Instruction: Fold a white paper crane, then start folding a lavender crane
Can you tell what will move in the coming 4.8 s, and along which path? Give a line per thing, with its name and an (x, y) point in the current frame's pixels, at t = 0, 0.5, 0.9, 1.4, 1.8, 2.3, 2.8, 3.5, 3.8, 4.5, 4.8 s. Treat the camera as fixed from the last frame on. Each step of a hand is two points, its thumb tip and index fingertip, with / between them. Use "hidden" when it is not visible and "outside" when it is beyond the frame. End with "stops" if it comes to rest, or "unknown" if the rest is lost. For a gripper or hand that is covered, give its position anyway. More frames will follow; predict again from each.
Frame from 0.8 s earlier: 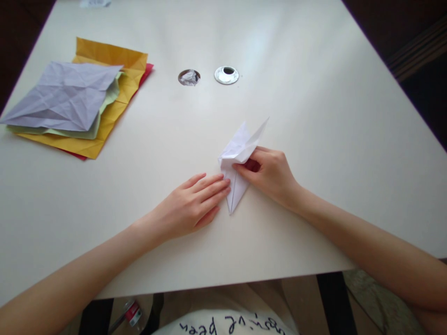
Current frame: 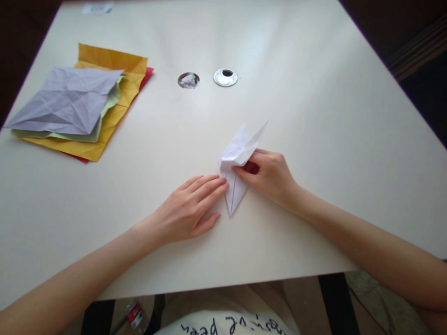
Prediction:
white origami paper: (236, 169) (236, 180) stops
left hand: (216, 213)/(231, 192) (213, 217)/(229, 207) (212, 218)/(231, 198) (211, 217)/(229, 199) (211, 217)/(228, 200) (212, 206)/(225, 195) (209, 198)/(222, 190) (214, 200)/(224, 193) stops
right hand: (237, 168)/(245, 175) (236, 179)/(240, 183) (231, 182)/(229, 181) (228, 187)/(225, 185) (234, 176)/(240, 181) (234, 177)/(240, 182) (235, 177)/(237, 176) (232, 163)/(247, 183) (237, 159)/(246, 179) (234, 168)/(242, 172) (233, 169)/(243, 172)

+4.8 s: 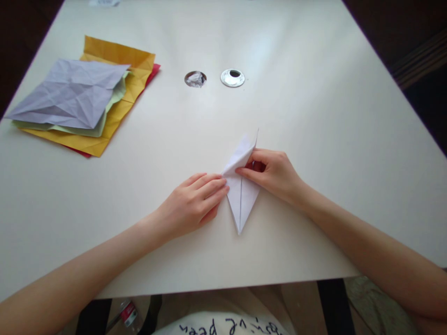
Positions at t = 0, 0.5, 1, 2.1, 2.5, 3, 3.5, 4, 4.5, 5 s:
white origami paper: (242, 181) (241, 181) (242, 181) (243, 181) (243, 184) (246, 194) (246, 205) stops
left hand: (217, 201)/(230, 193) (214, 200)/(227, 191) (214, 198)/(228, 186) (224, 210)/(237, 195) (227, 217)/(238, 196) (226, 221)/(240, 204) (227, 226)/(240, 215) (228, 226)/(234, 218) (228, 230)/(234, 222) (229, 228)/(246, 210)
right hand: (239, 170)/(249, 174) (240, 171)/(248, 175) (240, 172)/(250, 176) (241, 171)/(254, 176) (240, 171)/(252, 178) (237, 177)/(242, 180) (241, 185)/(253, 191) (238, 182)/(246, 188) (240, 167)/(245, 178) (243, 167)/(243, 170)

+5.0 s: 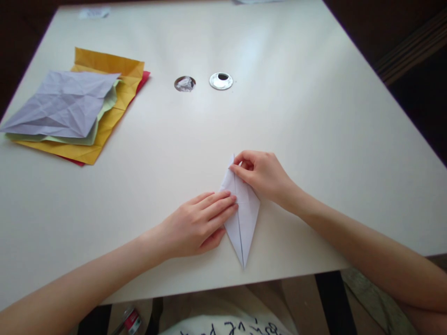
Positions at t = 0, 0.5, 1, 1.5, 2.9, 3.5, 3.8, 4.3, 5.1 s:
white origami paper: (240, 206) (233, 207) (232, 204) (232, 205) (229, 210) stops
left hand: (222, 228)/(238, 209) (228, 227)/(232, 209) (226, 225)/(233, 206) (226, 226)/(232, 201) (209, 214)/(221, 204) (205, 211)/(223, 188) (201, 188)/(218, 173) (224, 164)/(228, 163) (229, 170)/(228, 165)
right hand: (233, 167)/(234, 170) (231, 175)/(236, 180) (230, 178)/(237, 185) (231, 178)/(238, 184) (242, 213)/(229, 207) (241, 209)/(231, 209) stops

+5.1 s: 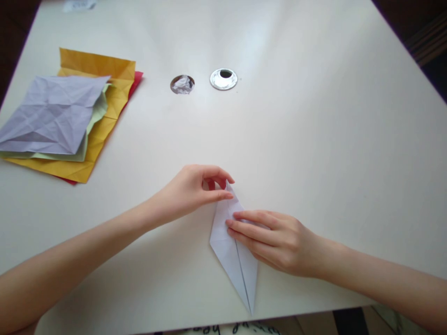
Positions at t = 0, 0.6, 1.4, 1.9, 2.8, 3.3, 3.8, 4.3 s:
left hand: (233, 195)/(232, 186) (222, 188)/(225, 196) (218, 210)/(226, 195) (216, 230)/(224, 202) (218, 233)/(228, 204) (210, 212)/(226, 201) (212, 221)/(226, 199) (216, 258)/(227, 234)

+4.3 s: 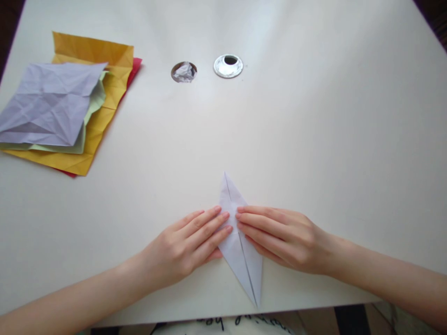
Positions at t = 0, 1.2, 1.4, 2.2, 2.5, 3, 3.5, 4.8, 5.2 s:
left hand: (219, 253)/(231, 229) (239, 319)/(238, 236) (234, 309)/(235, 235) (216, 232)/(225, 203) (220, 224)/(224, 205) (226, 197)/(221, 174) (231, 181)/(226, 157) (230, 170)/(232, 158) (206, 254)/(219, 241)
right hand: (252, 238)/(241, 228) (255, 243)/(243, 236) (254, 242)/(240, 235) (249, 238)/(241, 235) (250, 240)/(241, 234) (252, 238)/(241, 234) (252, 236)/(242, 233) (252, 237)/(243, 235) (251, 241)/(239, 238)

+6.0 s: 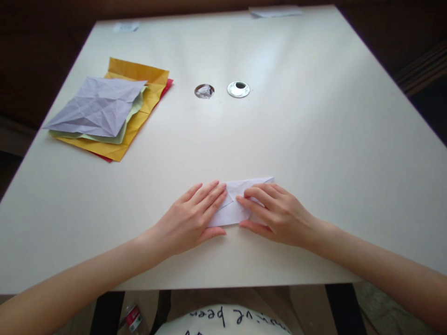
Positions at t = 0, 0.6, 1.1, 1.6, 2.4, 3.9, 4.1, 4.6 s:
white origami paper: (233, 202) (230, 194) stops
left hand: (226, 230)/(229, 196) (217, 213)/(229, 202) (216, 209)/(222, 208) (221, 204)/(221, 205) (223, 195)/(224, 198) (218, 216)/(229, 200) (211, 216)/(220, 202) (208, 217)/(216, 203)
right hand: (242, 225)/(241, 202) (242, 212)/(237, 200) (243, 208)/(240, 208) (242, 198)/(242, 201) (242, 198)/(243, 201) (252, 208)/(235, 203) (252, 210)/(237, 204) (260, 214)/(247, 206)

